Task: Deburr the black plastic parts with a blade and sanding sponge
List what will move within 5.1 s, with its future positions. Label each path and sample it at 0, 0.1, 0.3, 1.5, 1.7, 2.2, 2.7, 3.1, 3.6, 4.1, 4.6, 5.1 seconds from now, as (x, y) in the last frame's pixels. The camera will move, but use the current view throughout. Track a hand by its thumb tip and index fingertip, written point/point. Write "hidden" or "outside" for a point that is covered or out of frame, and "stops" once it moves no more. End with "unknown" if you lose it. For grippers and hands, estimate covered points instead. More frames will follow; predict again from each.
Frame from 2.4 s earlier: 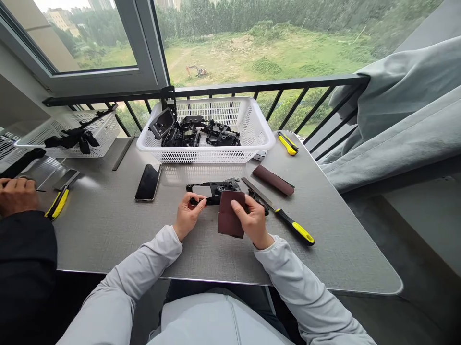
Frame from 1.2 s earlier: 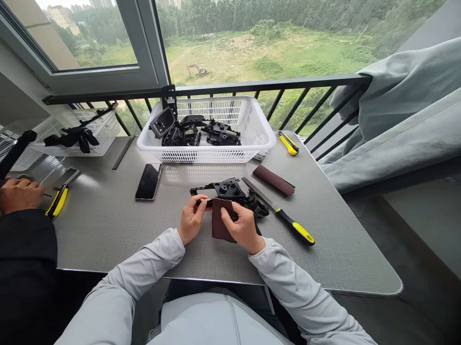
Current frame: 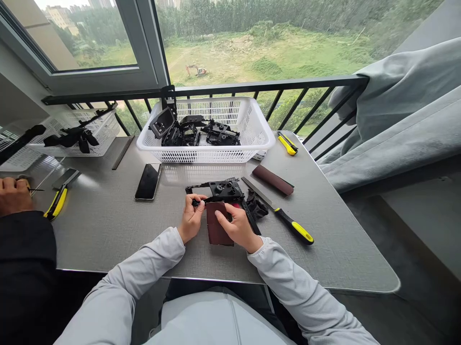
black plastic housing: (212, 193) (212, 193) (212, 193) (206, 191) (202, 190) (203, 192) (196, 189) (185, 193) (182, 196) (182, 199) (183, 198) (190, 193)
folded maroon sandpaper: (219, 223) (219, 223) (221, 223) (231, 214) (233, 214) (246, 207) (231, 218) (221, 215) (228, 217) (224, 219) (224, 221) (232, 213)
left hand: (203, 202)/(199, 202) (203, 201)/(199, 202) (205, 201)/(196, 200) (204, 199)/(195, 193) (198, 196)/(186, 193) (195, 196)/(185, 187) (213, 203)/(185, 182) (210, 202)/(207, 192) (211, 204)/(205, 195) (208, 208)/(208, 197) (208, 208)/(209, 197) (208, 202)/(204, 195)
right hand: (216, 212)/(211, 212) (216, 212)/(211, 212) (218, 210)/(213, 211) (229, 199)/(226, 200) (231, 199)/(229, 200) (245, 193)/(242, 192) (227, 203)/(225, 204) (223, 201)/(217, 200) (223, 205)/(221, 203) (221, 209)/(217, 207) (221, 209)/(219, 207) (226, 202)/(222, 200)

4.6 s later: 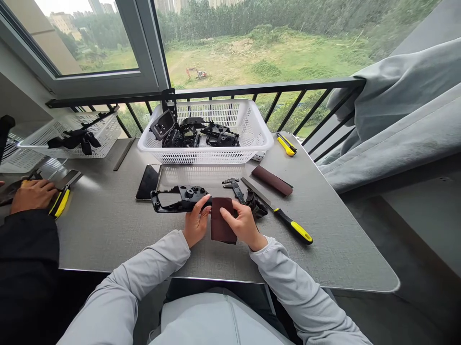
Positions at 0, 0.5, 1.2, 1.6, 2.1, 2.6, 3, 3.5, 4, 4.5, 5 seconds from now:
black plastic housing: (184, 198) (190, 194) (193, 192) (190, 190) (187, 185) (189, 186) (190, 189) (196, 188) (196, 186) (208, 185) (208, 188)
folded maroon sandpaper: (223, 220) (231, 213) (228, 214) (227, 217) (224, 225) (227, 222) (226, 221) (227, 223) (229, 220) (227, 220) (221, 224)
left hand: (208, 208)/(209, 198) (208, 202)/(204, 195) (213, 202)/(202, 194) (210, 200)/(201, 189) (208, 203)/(205, 192) (206, 199)/(203, 189) (209, 201)/(201, 190) (208, 200)/(203, 187) (206, 199)/(198, 184) (202, 197)/(202, 191) (205, 201)/(204, 195)

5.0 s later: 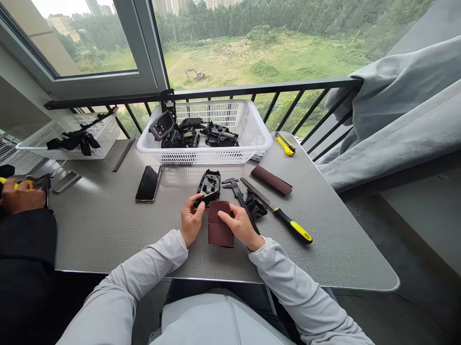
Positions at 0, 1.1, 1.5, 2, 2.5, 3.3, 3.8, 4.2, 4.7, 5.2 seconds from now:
left hand: (204, 201)/(203, 196) (201, 197)/(187, 194) (201, 196)/(185, 192) (204, 200)/(188, 193) (205, 205)/(198, 196) (201, 197)/(186, 194) (202, 198)/(188, 192) (204, 199)/(190, 190) (203, 199)/(191, 190) (204, 208)/(198, 196)

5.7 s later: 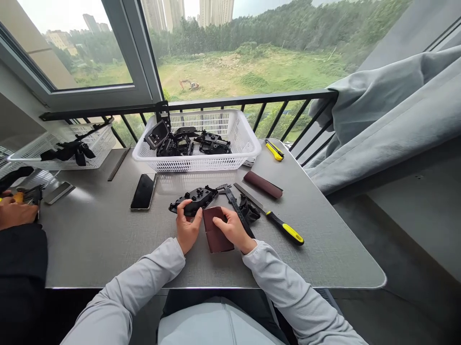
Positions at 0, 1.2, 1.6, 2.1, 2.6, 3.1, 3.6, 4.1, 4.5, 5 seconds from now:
black plastic housing: (194, 200) (197, 196) (191, 201) (186, 204) (185, 202) (187, 200) (184, 202) (184, 203) (184, 202) (193, 201)
folded maroon sandpaper: (218, 230) (229, 219) (225, 223) (218, 227) (223, 227) (223, 224) (222, 225) (223, 226) (225, 224) (228, 225)
left hand: (200, 209)/(191, 202) (200, 204)/(192, 198) (205, 208)/(204, 208) (207, 211)/(209, 207) (202, 207)/(207, 203) (205, 208)/(206, 206) (207, 209)/(209, 204) (207, 210)/(208, 204) stops
right hand: (213, 218)/(210, 217) (227, 205)/(223, 205) (221, 209)/(216, 208) (212, 214)/(212, 219) (217, 209)/(213, 212) (218, 207)/(212, 209) (217, 209)/(211, 210) (217, 208)/(212, 211) (218, 207)/(214, 208) (221, 205)/(218, 208)

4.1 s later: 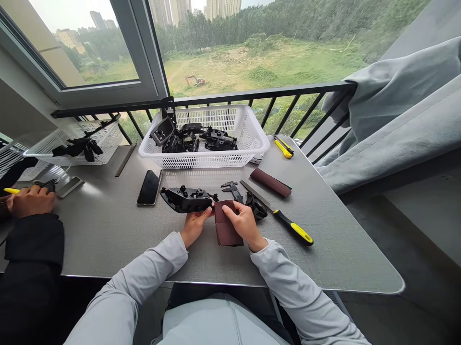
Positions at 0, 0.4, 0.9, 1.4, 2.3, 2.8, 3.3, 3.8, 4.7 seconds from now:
folded maroon sandpaper: (228, 223) (229, 221) (233, 223) (230, 217) (222, 212) (226, 215) (226, 217) stops
left hand: (212, 207)/(213, 201) (211, 207)/(212, 201) (212, 208)/(210, 202) (209, 202)/(208, 202) (213, 207)/(211, 201) (212, 206)/(210, 200) (213, 209)/(210, 202) (213, 209)/(207, 205) (206, 201)/(201, 199)

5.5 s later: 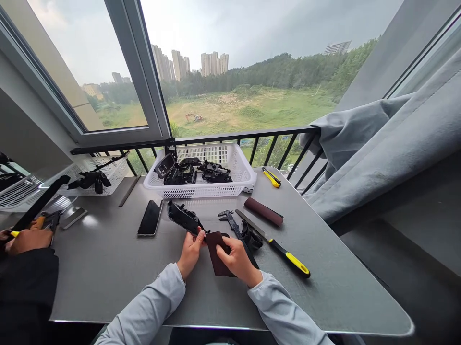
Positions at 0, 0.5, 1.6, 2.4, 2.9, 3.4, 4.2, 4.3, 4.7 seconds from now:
black plastic housing: (187, 219) (190, 223) (185, 221) (192, 217) (196, 214) (196, 209) (210, 226) (216, 230) (214, 234)
folded maroon sandpaper: (219, 254) (223, 248) (217, 248) (217, 249) (223, 243) (221, 251) (232, 238) (234, 232) (231, 241)
left hand: (205, 231)/(201, 230) (206, 234)/(198, 228) (197, 232)/(193, 234) (198, 232)/(199, 233) (195, 225)/(201, 228) (198, 227)/(206, 229) (212, 246)/(209, 248) (215, 252)/(214, 254) (205, 210)/(199, 205)
right hand: (216, 245)/(213, 250) (218, 236)/(213, 238) (217, 239)/(209, 238) (214, 234)/(209, 235) (218, 225)/(213, 230) (214, 232)/(212, 239) (227, 219)/(223, 222) (229, 215)/(225, 219) (224, 219)/(220, 223)

